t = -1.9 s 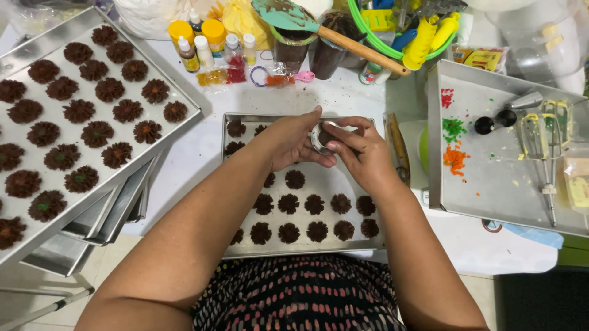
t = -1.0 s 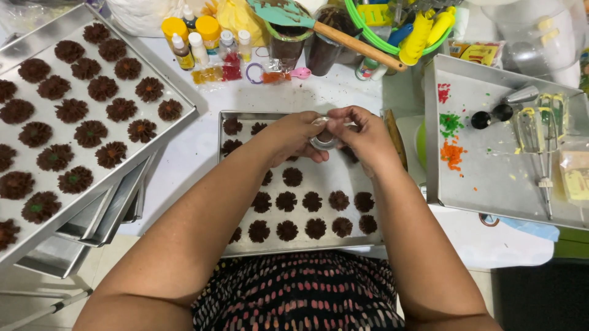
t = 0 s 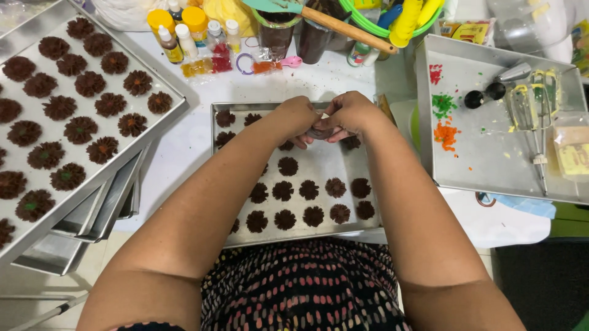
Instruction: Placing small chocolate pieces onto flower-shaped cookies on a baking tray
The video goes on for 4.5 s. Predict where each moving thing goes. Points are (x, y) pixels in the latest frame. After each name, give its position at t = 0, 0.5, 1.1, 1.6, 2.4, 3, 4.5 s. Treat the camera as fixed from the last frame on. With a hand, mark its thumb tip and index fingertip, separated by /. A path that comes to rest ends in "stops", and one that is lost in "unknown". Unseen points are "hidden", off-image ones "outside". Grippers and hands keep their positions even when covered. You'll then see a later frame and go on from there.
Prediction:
metal cone nozzle cookie mold: (319, 129) (321, 131) (322, 132) (319, 132) (317, 133) (317, 132) (336, 136)
left hand: (319, 118)/(316, 118) (317, 126)/(315, 125) (317, 127)/(316, 124) (318, 124)/(314, 122) (319, 125)/(314, 123) (317, 124)/(315, 124) (280, 134)/(285, 131)
right hand: (314, 127)/(323, 120) (320, 131)/(324, 124) (325, 130)/(322, 126) (322, 128)/(321, 129) (319, 131)/(321, 130) (318, 128)/(321, 125) (349, 147)/(344, 134)

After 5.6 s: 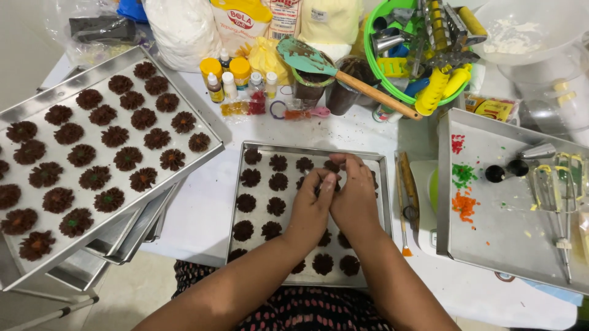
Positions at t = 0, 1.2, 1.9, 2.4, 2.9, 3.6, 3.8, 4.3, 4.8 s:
lump of chocolate dough: (332, 165) hidden hidden (363, 179) (361, 181) (375, 174) (374, 176) (373, 177) (367, 177)
left hand: (330, 175)/(339, 181) (240, 123)/(258, 124) stops
right hand: (332, 177)/(333, 162) (354, 174)/(338, 167) (339, 173)/(324, 167) (367, 192)/(372, 184) (366, 198)/(355, 173) (367, 180)/(379, 164) (368, 181)/(380, 169) (364, 181)/(375, 165) (357, 182)/(368, 167)

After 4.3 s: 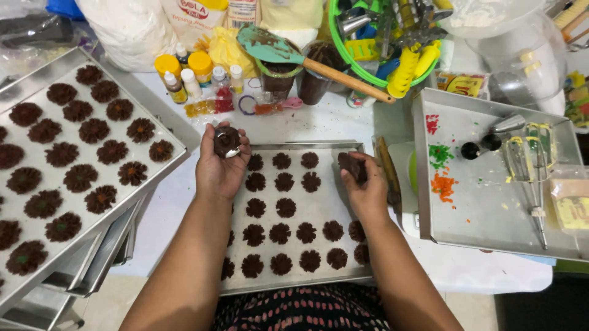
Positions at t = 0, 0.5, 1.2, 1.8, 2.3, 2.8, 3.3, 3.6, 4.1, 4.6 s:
right hand: (343, 172)/(352, 154) (337, 174)/(346, 157) (338, 172)/(344, 158) (341, 172)/(345, 157) (342, 172)/(346, 158) (353, 167)/(347, 157) (349, 171)/(345, 159) (356, 166)/(349, 159) (349, 174)/(358, 152) (346, 171)/(355, 150)

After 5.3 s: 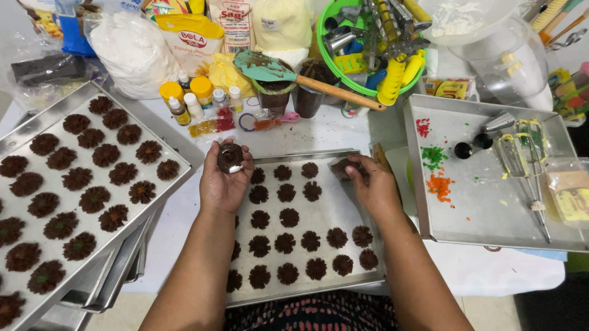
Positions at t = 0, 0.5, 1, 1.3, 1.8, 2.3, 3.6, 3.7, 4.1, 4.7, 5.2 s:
metal cone nozzle cookie mold: (230, 158) (230, 157) (230, 159) (230, 159) (230, 159) (229, 157) (319, 190) (323, 189) (330, 184) (342, 179) (346, 181)
left hand: (216, 142)/(230, 142) (215, 141)/(231, 141) (216, 142)/(230, 142) (215, 143)/(231, 143) (215, 143)/(231, 142) (215, 141)/(231, 141) (310, 168)/(332, 172) (315, 168)/(335, 172) (322, 162)/(340, 166) (326, 152)/(351, 160) (342, 154)/(359, 166)
right hand: (346, 168)/(349, 160) (345, 169)/(338, 165) (342, 179)/(343, 157) (341, 176)/(340, 165) (345, 182)/(344, 166) (348, 185)/(342, 168) (329, 192)/(330, 183) (331, 192)/(330, 186) (354, 200)/(330, 184) (333, 188)/(344, 158) (351, 176)/(348, 170)

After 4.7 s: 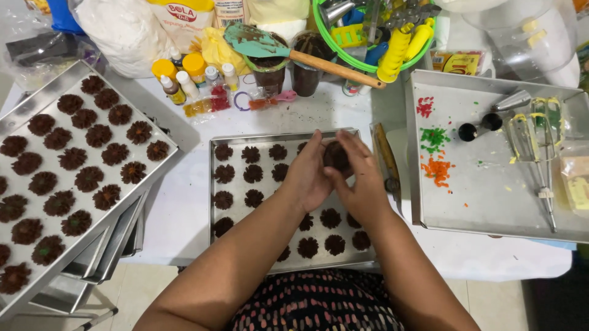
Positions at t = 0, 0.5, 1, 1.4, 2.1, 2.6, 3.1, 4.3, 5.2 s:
metal cone nozzle cookie mold: (336, 158) (339, 161) (346, 168) (298, 132) (312, 159) (337, 156) (337, 153) (333, 153) (225, 120)
left hand: (319, 130)/(347, 138) (335, 132)/(354, 145) (351, 134)/(366, 144) (285, 108)/(309, 114) (303, 137)/(327, 143) (335, 144)/(342, 146) (327, 128)/(346, 141) (325, 127)/(343, 136) (198, 110)/(222, 103)
right hand: (325, 168)/(336, 137) (344, 155)/(341, 149) (351, 146)/(353, 144) (340, 157)/(342, 145) (345, 151)/(340, 141) (339, 161)/(340, 153) (335, 167)/(341, 145) (342, 162)/(331, 150) (347, 142)/(342, 135)

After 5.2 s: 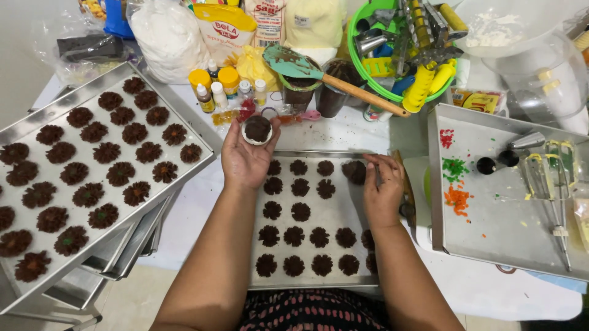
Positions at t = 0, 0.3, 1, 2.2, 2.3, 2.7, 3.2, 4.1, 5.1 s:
metal cone nozzle cookie mold: (257, 131) (257, 131) (254, 128) (254, 127) (253, 127) (257, 129) (257, 131) (260, 133) (277, 138)
left hand: (234, 119)/(256, 115) (234, 119)/(255, 114) (230, 116)/(251, 111) (228, 117)/(249, 112) (228, 117)/(248, 112) (232, 118)/(252, 114) (234, 121)/(256, 115) (238, 121)/(258, 116) (258, 123)/(280, 120)
right hand: (370, 163)/(366, 156) (367, 163)/(364, 157) (368, 163)/(363, 160) (367, 162)/(360, 162) stops

